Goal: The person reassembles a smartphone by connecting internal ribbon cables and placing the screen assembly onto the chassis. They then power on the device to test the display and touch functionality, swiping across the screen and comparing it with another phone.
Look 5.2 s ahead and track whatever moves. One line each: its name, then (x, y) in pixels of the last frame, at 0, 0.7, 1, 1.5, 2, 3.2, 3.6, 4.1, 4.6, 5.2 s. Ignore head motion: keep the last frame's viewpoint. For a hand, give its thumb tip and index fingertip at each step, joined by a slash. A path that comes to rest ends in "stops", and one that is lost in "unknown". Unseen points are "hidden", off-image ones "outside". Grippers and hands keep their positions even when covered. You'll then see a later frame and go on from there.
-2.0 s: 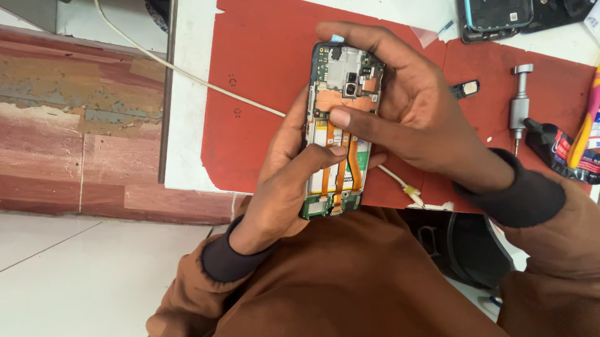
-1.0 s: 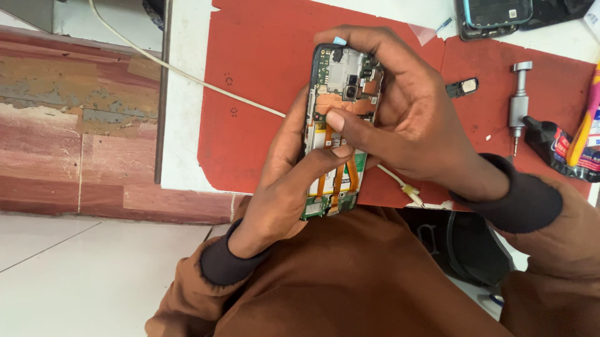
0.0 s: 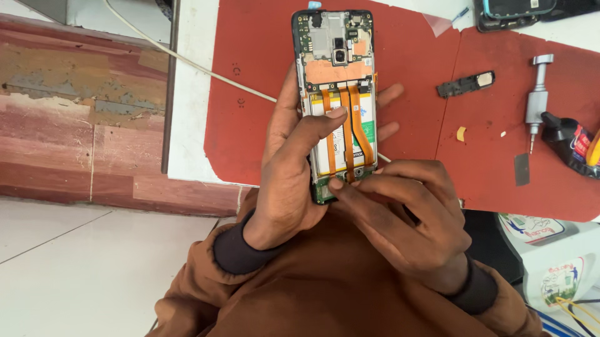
smartphone with exposed internals and printed screen film: (337, 107) (344, 93) (334, 88) (372, 105) (377, 113) (384, 122) (379, 120) (380, 117) (401, 138) (396, 152)
left hand: (333, 112)/(332, 46) (350, 98)/(328, 37) (334, 84)/(323, 30) (390, 123)/(378, 70) (392, 128)/(381, 76) (377, 134)/(376, 81) (370, 124)/(371, 75) (360, 119)/(359, 68) (407, 156)/(400, 90) (397, 175)/(388, 102)
right hand: (336, 194)/(340, 184) (368, 182)/(363, 172) (363, 185)/(362, 172) (403, 122)/(415, 98) (407, 122)/(416, 100) (417, 123)/(421, 110) (418, 138)/(414, 106) (428, 133)/(419, 103) (462, 137)/(493, 68) (432, 146)/(436, 117)

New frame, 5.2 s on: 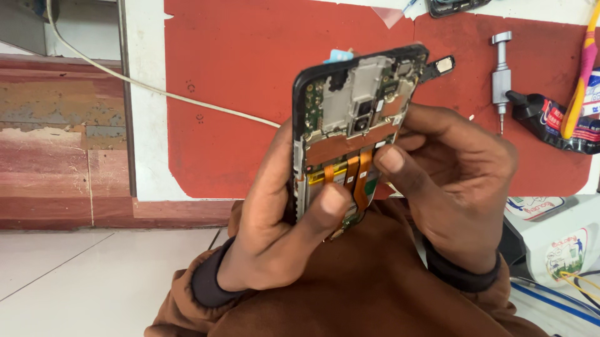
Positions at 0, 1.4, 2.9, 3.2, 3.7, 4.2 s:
smartphone with exposed internals and printed screen film: (345, 161) (313, 134) (341, 153) stops
left hand: (337, 190)/(328, 111) (273, 164)/(303, 98) (319, 185)/(316, 122) (322, 193)/(322, 126) (323, 202)/(325, 130) (327, 207)/(329, 133)
right hand: (384, 149)/(388, 118) (347, 192)/(363, 112) (375, 140)/(402, 75) (380, 146)/(403, 79) (385, 145)/(401, 86) (386, 143)/(400, 83)

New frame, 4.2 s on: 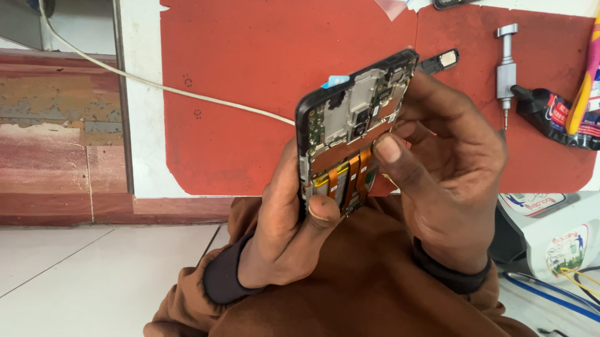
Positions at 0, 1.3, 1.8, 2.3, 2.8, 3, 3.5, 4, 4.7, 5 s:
smartphone with exposed internals and printed screen film: (347, 155) (328, 145) (299, 126) (284, 210) (302, 213) (306, 214) (312, 207) (294, 190) (302, 184) (302, 184)
left hand: (328, 210)/(330, 133) (283, 159)/(302, 92) (265, 171)/(269, 75) (161, 228)/(304, 102) (220, 254)/(314, 182) (243, 263)/(342, 175) (266, 217)/(353, 121) (294, 189)/(338, 89) (348, 184)/(341, 118) (342, 187)/(343, 131)
right hand: (389, 143)/(404, 81) (378, 133)/(391, 68) (362, 167)/(342, 130) (383, 230)/(350, 227) (372, 235)/(337, 229) (366, 234)/(337, 238) (348, 243)/(312, 245) (402, 211)/(387, 189) (367, 214)/(363, 209) (367, 219)/(359, 213)

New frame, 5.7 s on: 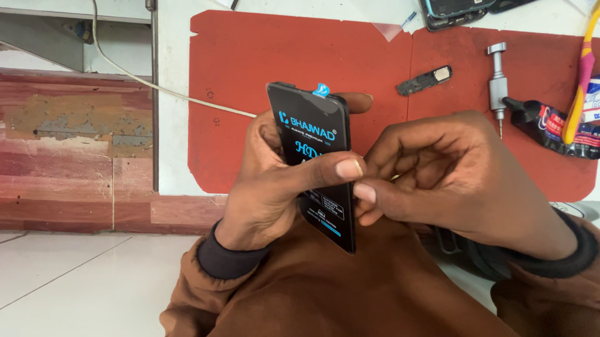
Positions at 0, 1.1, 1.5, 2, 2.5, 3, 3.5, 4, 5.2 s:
smartphone with exposed internals and printed screen film: (315, 168) (324, 167) (326, 165) (325, 165) (324, 168) (323, 166) (320, 164) (322, 164) (326, 147)
left hand: (352, 166)/(348, 131) (371, 167)/(357, 123) (374, 167)/(366, 116) (373, 161)/(362, 116) (368, 163)/(345, 139) (364, 159)/(341, 140) (362, 150)/(343, 138) (362, 149)/(343, 137) (366, 119)/(343, 121)
right hand: (368, 194)/(365, 189) (378, 193)/(372, 187) (380, 196)/(376, 189) (379, 190)/(379, 187) (377, 190)/(373, 185) (372, 188)/(369, 181) (368, 182)/(368, 180) (368, 180)/(369, 177) (370, 185)/(364, 157)

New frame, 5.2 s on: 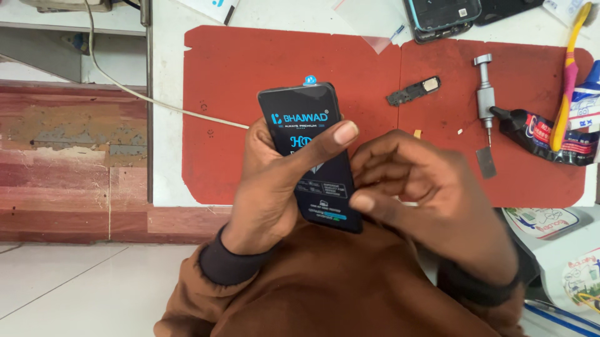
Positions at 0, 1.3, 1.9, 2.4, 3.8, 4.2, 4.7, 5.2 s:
smartphone with exposed internals and printed screen film: (312, 159) (405, 99) (393, 97) (404, 98) (438, 115) (437, 118) (431, 110) (423, 115)
left hand: (348, 132)/(327, 134) outside/(388, 23) (398, 57)/(405, 60) (402, 53)/(407, 61) (422, 123)/(423, 101) (427, 165)/(440, 111) (429, 151)/(448, 116) (434, 154)/(448, 114)
right hand: (356, 195)/(350, 168) (414, 124)/(415, 109) (425, 123)/(411, 107) (436, 125)/(416, 109) (473, 119)/(448, 125) (460, 130)/(422, 115) (452, 128)/(415, 129) (439, 124)/(410, 125)

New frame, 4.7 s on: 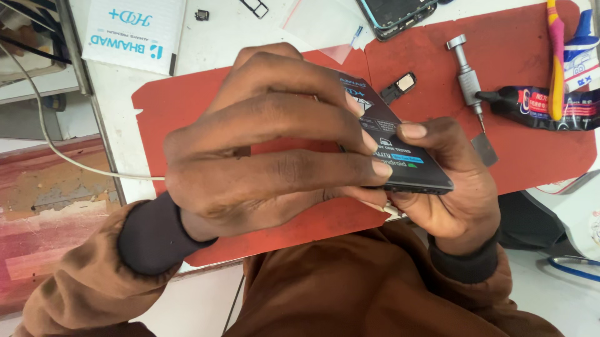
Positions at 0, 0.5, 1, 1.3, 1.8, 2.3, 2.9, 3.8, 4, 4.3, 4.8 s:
smartphone with exposed internals and printed screen film: (380, 129) (371, 137) (369, 140) (366, 131) (365, 125) (358, 123) (365, 122) (359, 122) (359, 126) (368, 127) (376, 156)
left hand: (370, 205)/(377, 169) (375, 210)/(379, 164) (348, 178)/(363, 163) (334, 172)/(360, 156) (330, 172)/(362, 150) (356, 177)/(359, 147) (334, 154)/(348, 130) (326, 156)/(352, 144) (350, 171)/(364, 153) (374, 240)/(380, 224) (375, 151)/(334, 35)
right hand: (420, 127)/(378, 136) (403, 125)/(371, 134) (397, 125)/(361, 139) (396, 116)/(354, 125) (400, 108)/(358, 123) (396, 110)/(348, 119) (405, 105)/(360, 118) (405, 104)/(360, 123) (397, 109)/(364, 126) (399, 117)/(360, 127) (374, 214)/(344, 129)

